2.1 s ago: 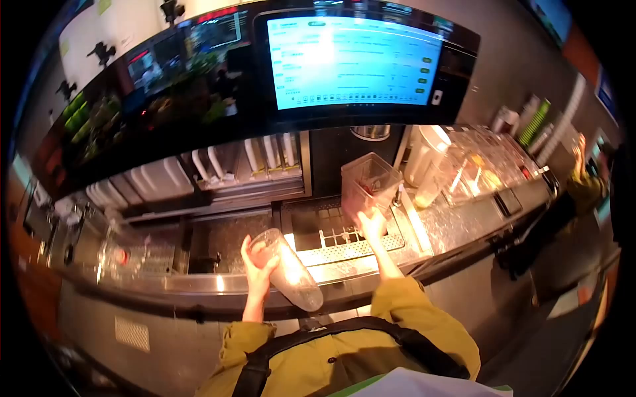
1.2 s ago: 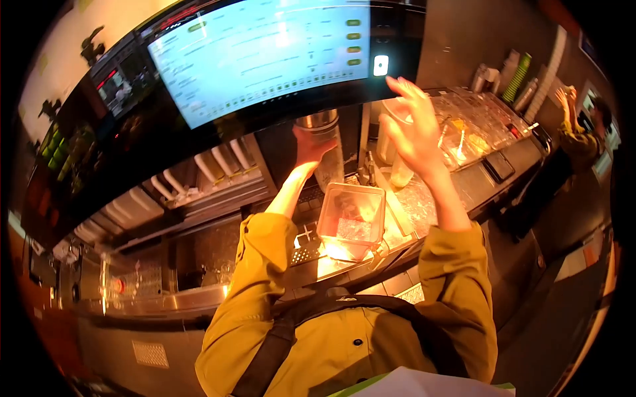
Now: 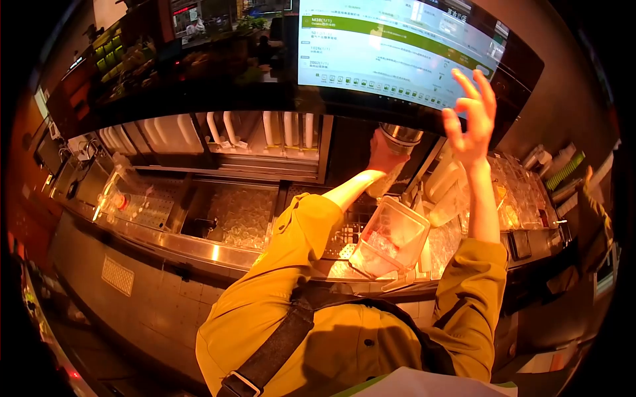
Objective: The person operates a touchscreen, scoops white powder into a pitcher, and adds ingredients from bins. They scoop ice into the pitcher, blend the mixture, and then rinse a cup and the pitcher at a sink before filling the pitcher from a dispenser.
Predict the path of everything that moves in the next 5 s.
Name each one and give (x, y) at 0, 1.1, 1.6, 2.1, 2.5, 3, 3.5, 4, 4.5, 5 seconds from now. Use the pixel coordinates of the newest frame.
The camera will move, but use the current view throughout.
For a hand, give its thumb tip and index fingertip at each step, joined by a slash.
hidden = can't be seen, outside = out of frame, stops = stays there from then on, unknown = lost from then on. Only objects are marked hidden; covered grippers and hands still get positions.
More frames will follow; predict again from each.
clear plastic shaker cup: (389, 164) (388, 170) (386, 170) (387, 168) (386, 169) (385, 170) (377, 182) stops
clear square blender pitcher: (391, 239) (384, 233) (384, 237) (387, 236) (390, 237) (394, 239) (393, 238) (392, 236) (368, 243) (164, 236)
left hand: (407, 158)/(386, 126) (406, 155)/(388, 128) (407, 159)/(385, 128) (408, 157)/(387, 127) (407, 158)/(389, 130) (405, 160)/(389, 130) (392, 185)/(372, 149) (335, 201)/(329, 196) (344, 253)/(347, 234) (139, 266)/(140, 249)
right hand: (449, 106)/(461, 111) (419, 247)/(416, 241) (418, 248)/(416, 242) (382, 283)/(390, 276) (380, 275)/(387, 272) (394, 278)/(402, 268) (391, 275)/(399, 270) (377, 287)/(391, 274) (391, 296)/(389, 292) (233, 225)/(230, 222)

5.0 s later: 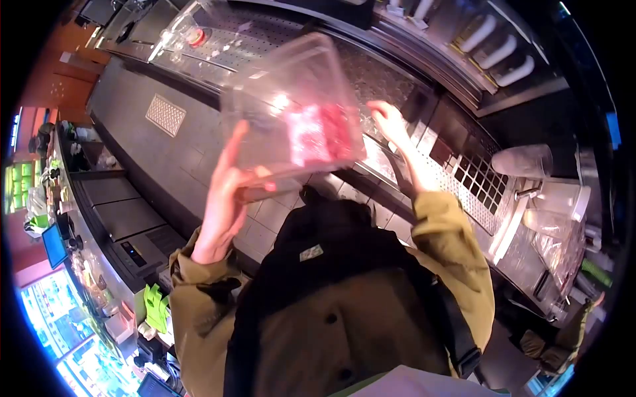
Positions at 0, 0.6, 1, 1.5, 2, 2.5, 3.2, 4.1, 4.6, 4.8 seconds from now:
clear square blender pitcher: (295, 111) (214, 31) (224, 30) (347, 160) (516, 338) (561, 311) (578, 290) stops
long black-handled measuring spoon: hidden hidden hidden hidden hidden hidden (577, 292) (577, 292) (567, 281) (565, 278)
clear plastic bin lid: hidden hidden hidden hidden hidden hidden (564, 274) (565, 282) (571, 289) (571, 289)
left hand: (249, 172)/(246, 128) (196, 52)/(193, 52) (204, 40)/(200, 41) (282, 186)/(286, 148) (520, 338)/(524, 321) (563, 316)/(567, 300) (583, 305)/(582, 290) (586, 300)/(587, 283) (589, 296)/(587, 284) (589, 294)/(586, 285)
right hand: (375, 111)/(370, 104) (314, 95)/(317, 95) (314, 88)/(320, 80) (437, 241)/(440, 229) (484, 344)/(484, 342) (551, 307)/(550, 307) (568, 282)/(567, 282) (560, 288)/(558, 287) (570, 279)/(568, 279) (566, 281)/(564, 282)

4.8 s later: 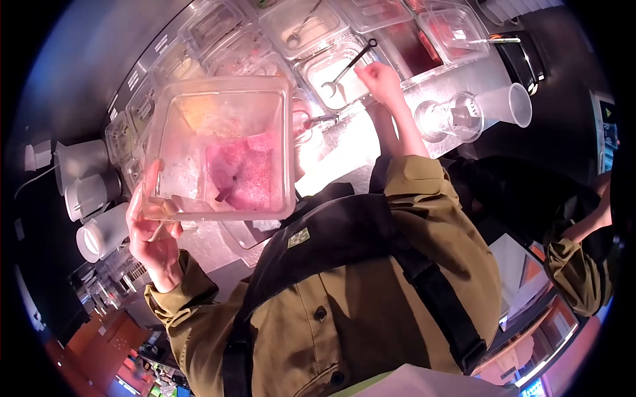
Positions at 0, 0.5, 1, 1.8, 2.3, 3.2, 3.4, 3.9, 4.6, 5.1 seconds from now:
clear square blender pitcher: (225, 149) (232, 132) (244, 117) (252, 115) (246, 110) (247, 108) (245, 108) (251, 107) (246, 106) (253, 106)
long black-handled measuring spoon: (349, 67) (363, 86) (354, 91) (372, 82) (347, 93) (365, 77) (341, 92) (299, 116) (343, 94) (357, 80)
left hand: (132, 218)/(155, 175) (140, 192)/(160, 152) (202, 176)/(176, 119) (218, 161)/(195, 109) (215, 156)/(191, 107) (220, 152)/(195, 104) (215, 156)/(190, 107) (223, 152)/(200, 102) (216, 152)/(193, 104) (221, 150)/(201, 99)
right hand: (355, 69)/(369, 67) (375, 86)/(371, 84) (387, 98)/(378, 97) (433, 105)/(420, 98) (375, 99)/(367, 97) (388, 93)/(383, 88) (367, 102)/(363, 97) (368, 125)/(354, 115) (364, 101)/(363, 97) (415, 107)/(400, 101)

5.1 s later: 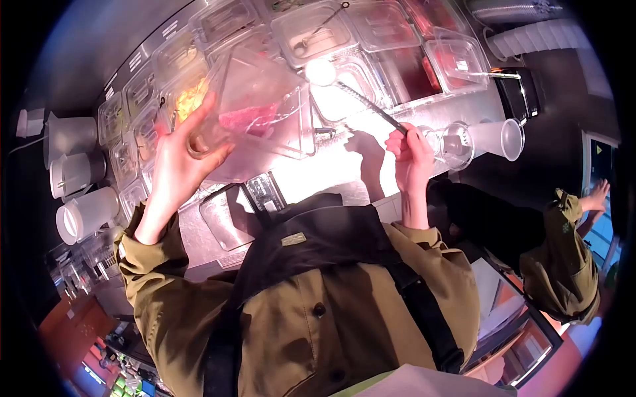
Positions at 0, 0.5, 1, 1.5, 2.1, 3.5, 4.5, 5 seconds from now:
clear square blender pitcher: (261, 111) (262, 111) (252, 110) (255, 114) (245, 121) hidden (160, 360) (130, 348)
long black-handled measuring spoon: (362, 99) (374, 102) (348, 105) (316, 145) (363, 100) hidden hidden hidden
left hand: (223, 150)/(210, 95) (224, 152)/(211, 95) (215, 151)/(198, 98) (223, 154)/(208, 99) (210, 163)/(193, 107) (224, 163)/(204, 105) (174, 374)/(156, 369) (135, 355)/(133, 359)
right hand: (413, 132)/(399, 125) (400, 122)/(399, 116) (378, 118)/(372, 115) (364, 158)/(351, 146) (378, 108)/(379, 103) (387, 159)/(369, 149) (150, 282)/(142, 268) (111, 307)/(114, 304)

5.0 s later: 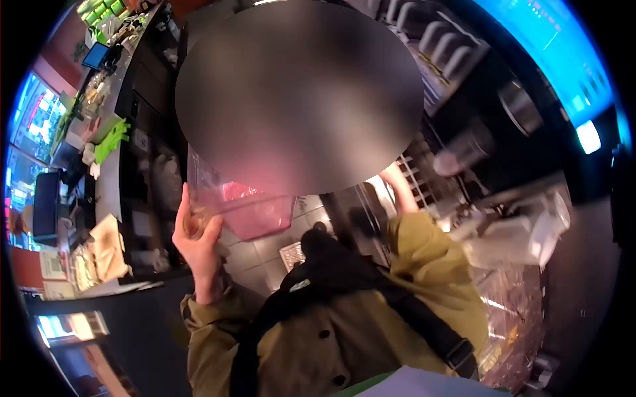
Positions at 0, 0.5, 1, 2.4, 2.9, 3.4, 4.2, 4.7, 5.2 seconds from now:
clear square blender pitcher: (243, 197) (253, 12) outside outside (295, 4) outside stops
metal ice scoop: hidden (321, 65) (372, 75) outside (345, 103) (342, 52) (345, 15) (335, 100) (351, 83)
left hand: (217, 214)/(185, 183) (234, 22)/(219, 16) (290, 0)/outside outside outside outside outside outside outside
right hand: (353, 149)/(352, 157) (320, 69)/(322, 71) (370, 78)/(376, 79) outside (354, 103)/(357, 103) (349, 52)/(346, 55) (355, 10)/(363, 17) (344, 100)/(348, 101) (364, 87)/(362, 92)

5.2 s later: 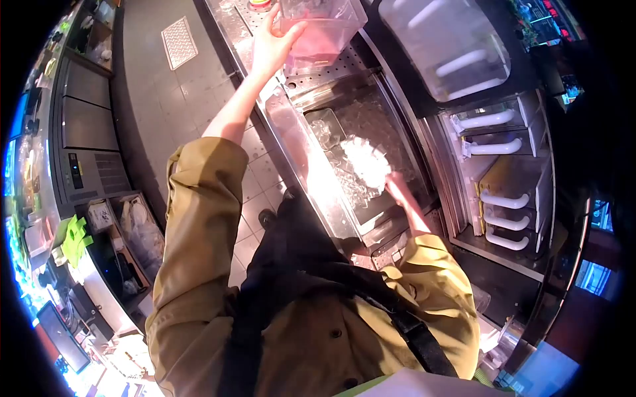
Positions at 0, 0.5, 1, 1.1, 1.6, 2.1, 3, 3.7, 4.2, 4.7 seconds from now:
clear square blender pitcher: (320, 33) (317, 34) (323, 26) (328, 30) (328, 19) (318, 26) (282, 18) (106, 25) hidden hidden
metal ice scoop: (367, 163) (383, 23) (396, 117) (381, 151) (349, 178) (398, 97) (332, 126) hidden hidden hidden
left hand: (298, 23)/(278, 7) (290, 12)/(281, 5) (291, 5)/(290, 4) (296, 7)/(296, 10) (299, 10)/(291, 9) (271, 4)/(272, 13) (239, 16)/(250, 13) (87, 47)/(95, 36) unknown
right hand: (384, 177)/(381, 181) (414, 33)/(411, 44) (422, 125)/(429, 132) (384, 159)/(402, 161) (362, 182)/(361, 183) (425, 109)/(420, 114) (341, 131)/(346, 127) outside outside unknown

